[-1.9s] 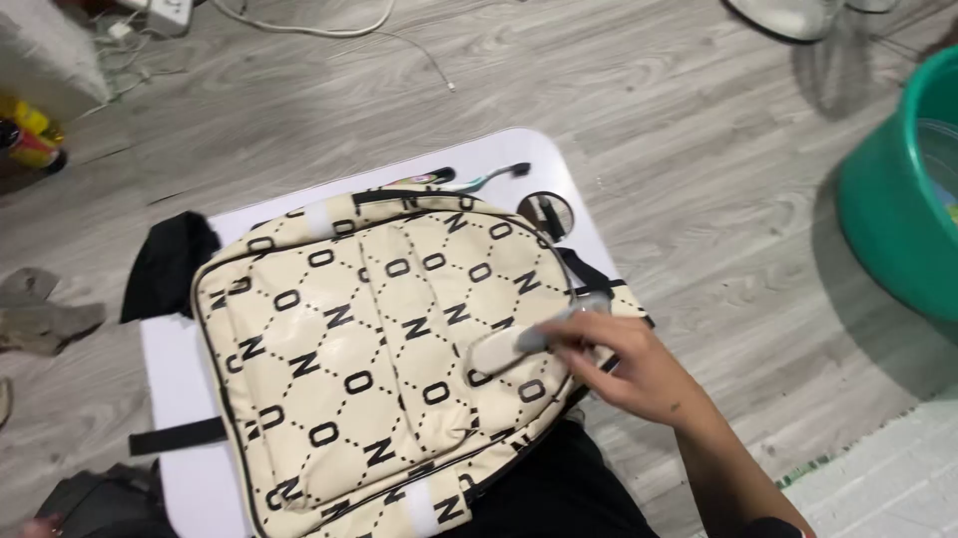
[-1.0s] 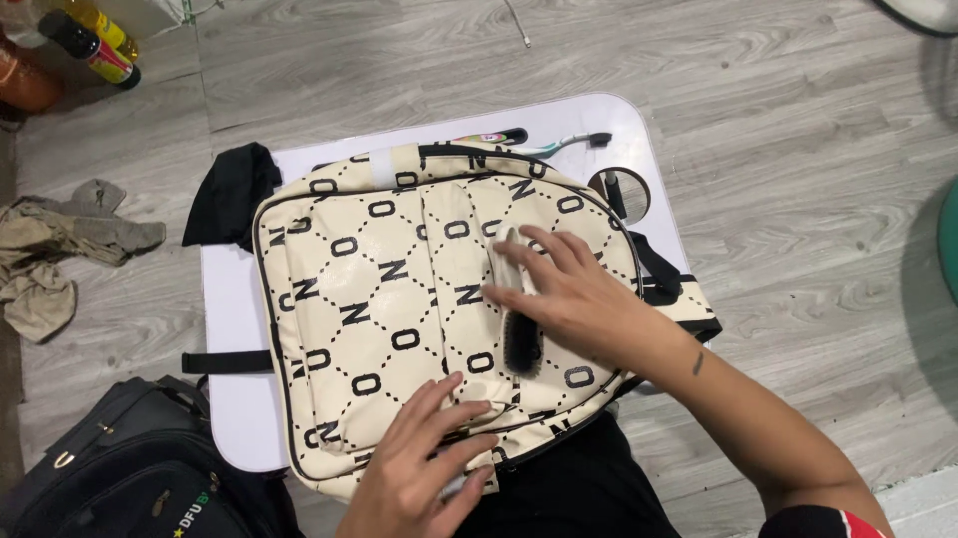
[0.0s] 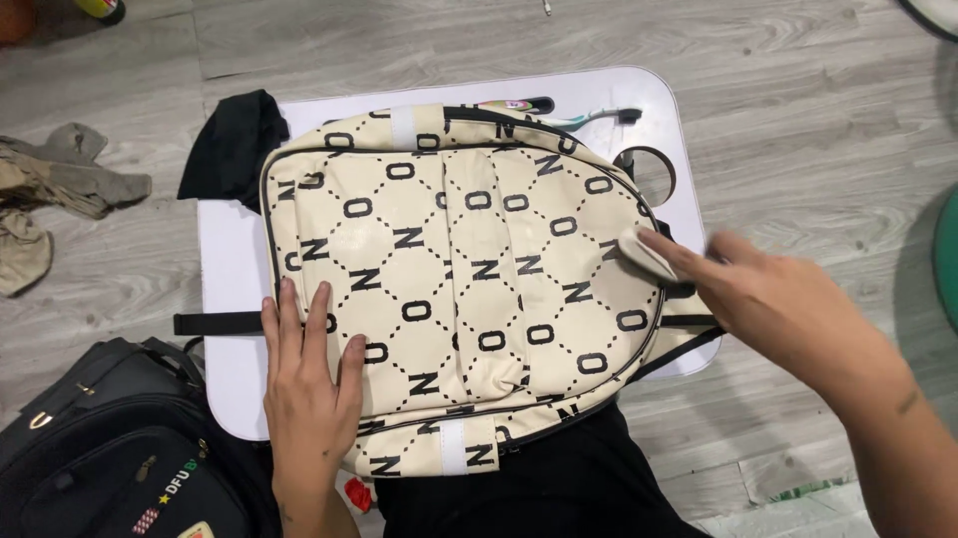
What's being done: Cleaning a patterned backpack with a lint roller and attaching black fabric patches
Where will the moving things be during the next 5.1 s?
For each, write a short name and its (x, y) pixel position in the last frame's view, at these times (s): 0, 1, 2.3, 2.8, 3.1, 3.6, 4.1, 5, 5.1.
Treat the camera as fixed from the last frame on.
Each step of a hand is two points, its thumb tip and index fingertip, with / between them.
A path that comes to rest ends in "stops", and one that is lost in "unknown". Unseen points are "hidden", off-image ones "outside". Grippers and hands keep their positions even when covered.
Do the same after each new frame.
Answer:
white cleaning brush with gray handle: (666, 263) (594, 395) (606, 385) (655, 253) (566, 395) (469, 211) (461, 373) (412, 346) (389, 393)
left hand: (355, 341)/(323, 286) (355, 337)/(326, 285) (353, 335)/(326, 284) (352, 338)/(325, 287) (334, 341)/(290, 285) (281, 338)/(265, 284) (277, 335)/(262, 283) (264, 339)/(255, 290) (258, 340)/(257, 291)
right hand: (715, 294)/(638, 234) (633, 416)/(568, 378) (652, 407)/(597, 370) (623, 290)/(629, 261) (577, 403)/(528, 361) (494, 223)/(446, 209) (474, 373)/(461, 359) (446, 364)/(403, 353) (431, 398)/(389, 392)

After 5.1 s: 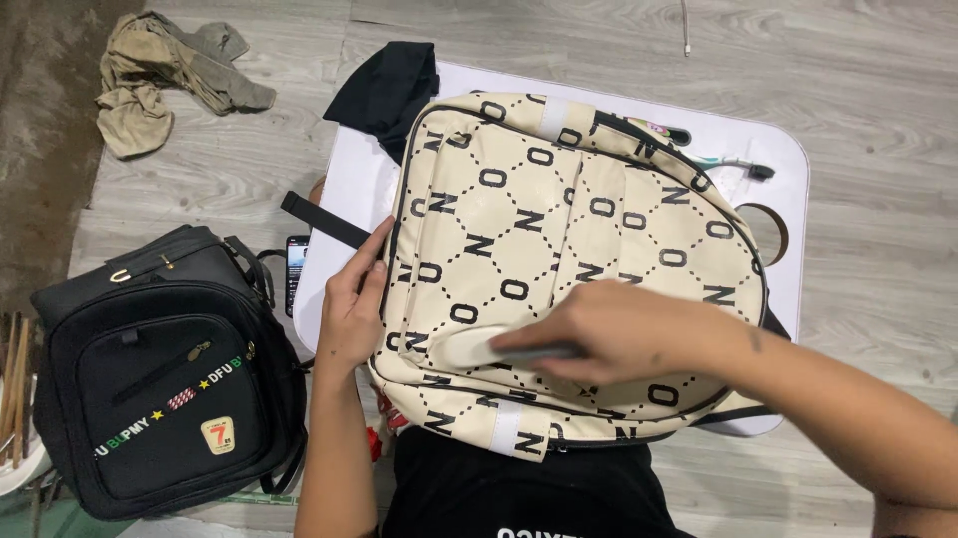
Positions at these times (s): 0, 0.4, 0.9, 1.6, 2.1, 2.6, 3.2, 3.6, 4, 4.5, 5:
white cleaning brush with gray handle: (501, 348) (461, 310) (509, 162) (522, 188) (599, 275) (587, 201) (566, 216) (576, 223) (571, 230) (571, 234) (573, 300)
left hand: (378, 264)/(389, 219) (372, 265)/(389, 221) (371, 267)/(388, 222) (373, 261)/(386, 221) (380, 260)/(387, 223) (382, 258)/(388, 223) (411, 69)/(424, 43) (431, 59)/(451, 55) (479, 106)/(491, 96) stops
right hand: (539, 366)/(495, 348) (477, 330)/(445, 309) (508, 204)/(478, 172) (552, 235)/(515, 207) (632, 308)/(598, 257) (596, 257)/(570, 203) (618, 234)/(580, 195) (603, 233)/(570, 204) (597, 244)/(560, 216) (600, 260)/(562, 236) (604, 312)/(553, 294)

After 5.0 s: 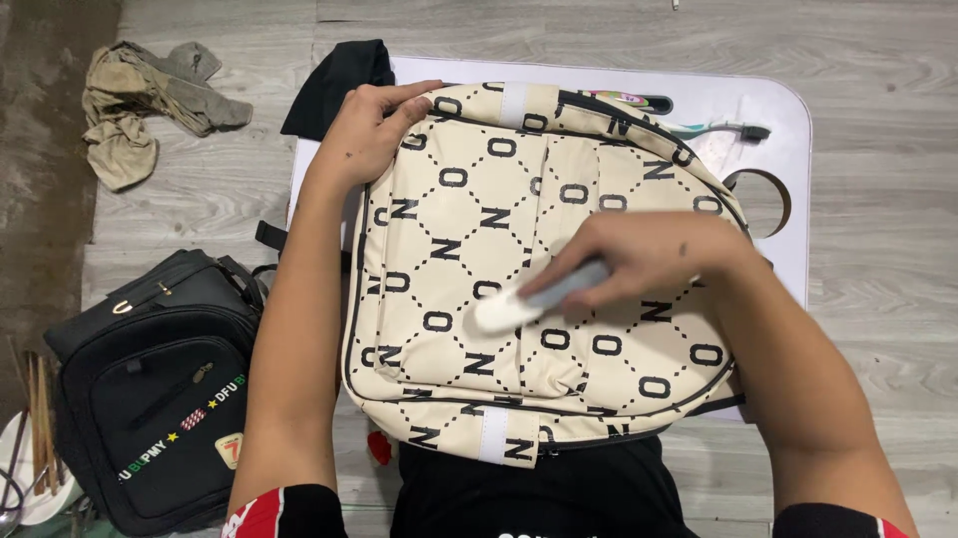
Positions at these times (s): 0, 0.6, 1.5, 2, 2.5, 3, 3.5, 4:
white cleaning brush with gray handle: (542, 296) (598, 244) (609, 175) (615, 161) (562, 228) (611, 232) (570, 216) (511, 247)
right hand: (574, 307)/(522, 291) (630, 257)/(582, 244) (620, 220)/(582, 159) (634, 186)/(616, 152) (597, 240)/(567, 221) (639, 240)/(609, 222) (598, 228)/(572, 199) (559, 267)/(518, 236)

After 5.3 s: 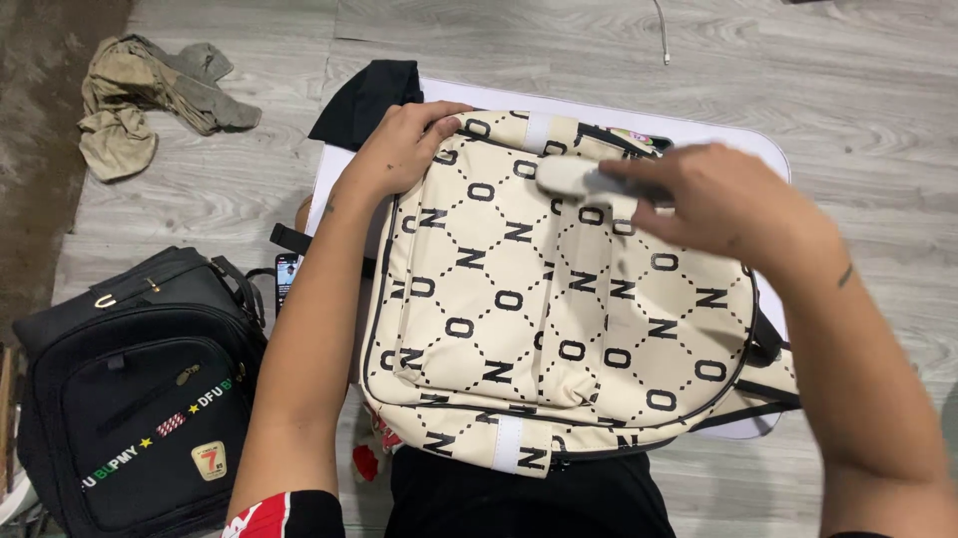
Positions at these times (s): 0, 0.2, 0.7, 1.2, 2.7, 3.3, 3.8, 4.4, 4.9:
white cleaning brush with gray handle: (599, 179) (598, 166) (624, 319) (623, 235) (698, 245) (632, 250) (566, 261) (531, 399) (525, 277)
right hand: (639, 210)/(598, 171) (638, 181)/(595, 160) (653, 334)/(606, 315) (660, 251)/(645, 214) (870, 425)/(896, 347) (644, 280)/(618, 248) (578, 273)/(540, 246) (563, 396)/(505, 386) (556, 312)/(510, 294)

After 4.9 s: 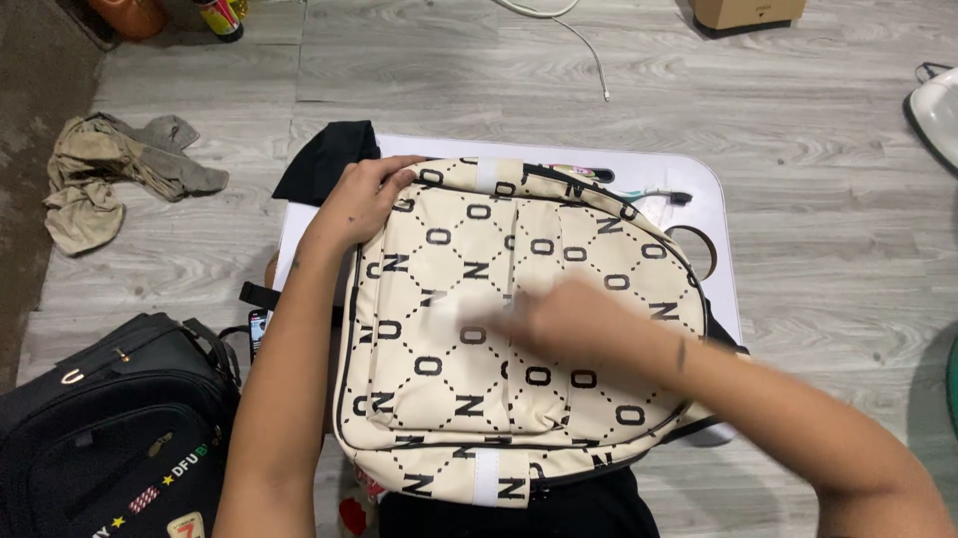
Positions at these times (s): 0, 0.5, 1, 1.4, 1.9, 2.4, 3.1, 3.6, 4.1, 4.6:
cream backpack with black letter pattern: (516, 326) (511, 328) (511, 328) (511, 328) (511, 328) (511, 328) (514, 333) (482, 324) (482, 346) (472, 354)
white cleaning brush with gray handle: (486, 311) (729, 338) (709, 326) (715, 210) (666, 170) (741, 120) (674, 80) (611, 69) (601, 109) (551, 88)
teal and white toothbrush: (651, 194) (651, 194) (651, 194) (651, 194) (653, 201) (681, 161) (617, 140) (553, 141) (535, 160) (495, 140)
green and pink toothbrush: (576, 172) (576, 172) (576, 172) (576, 172) (577, 172) (612, 113) (457, 89) (429, 104) (417, 121) (401, 115)
left hand: (413, 170)/(428, 160) (413, 166)/(437, 141) (511, 379)/(620, 358) (536, 191)/(565, 180) (546, 173)/(552, 169) (591, 118)/(594, 128) (460, 99)/(469, 85) (439, 132)/(446, 118) (421, 149)/(427, 119) (412, 129)/(413, 116)
right hand: (521, 342)/(476, 329) (714, 351)/(725, 351) (683, 347)/(699, 343) (702, 241)/(721, 229) (670, 206)/(678, 183) (701, 164)/(729, 158) (629, 127)/(656, 116) (585, 117)/(590, 89) (579, 147)/(582, 126) (537, 120)/(542, 109)

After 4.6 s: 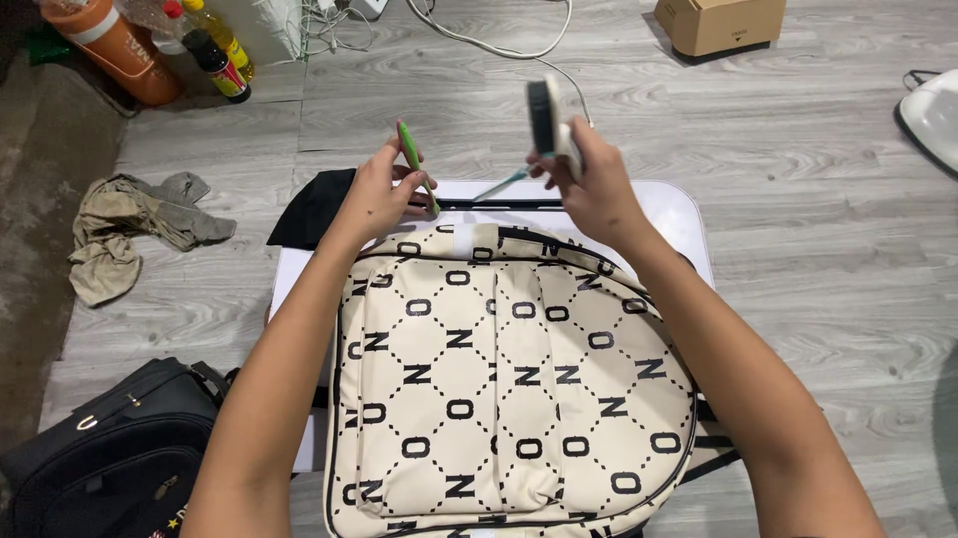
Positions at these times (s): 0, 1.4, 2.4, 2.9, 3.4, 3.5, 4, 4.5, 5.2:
cream backpack with black letter pattern: (504, 389) (504, 389) (504, 389) (504, 389) (504, 389) (504, 389) (498, 394) (514, 384) (561, 332)
white cleaning brush with gray handle: (555, 131) (466, 140) (431, 152) (388, 151) (392, 161) (392, 163) (386, 175) (660, 283) (664, 252)
teal and white toothbrush: (509, 181) (456, 169) (436, 172) (378, 177) (361, 171) (358, 170) (356, 183) (371, 180) (371, 180)
green and pink toothbrush: (416, 164) (396, 166) (373, 160) (347, 175) (351, 181) (352, 183) (358, 192) stops
left hand: (425, 176)/(425, 164) (402, 187)/(409, 181) (388, 183)/(386, 192) (378, 202)/(379, 201) (390, 210)/(396, 208) (387, 218)/(398, 210) (371, 362)/(358, 301) (367, 417)/(345, 358) (440, 358)/(424, 307)
right hand: (542, 160)/(548, 150) (445, 185)/(458, 168) (430, 184)/(434, 168) (406, 180)/(404, 171) (421, 197)/(417, 171) (424, 199)/(418, 175) (402, 213)/(424, 191) (650, 301)/(666, 305) (647, 287)/(664, 251)

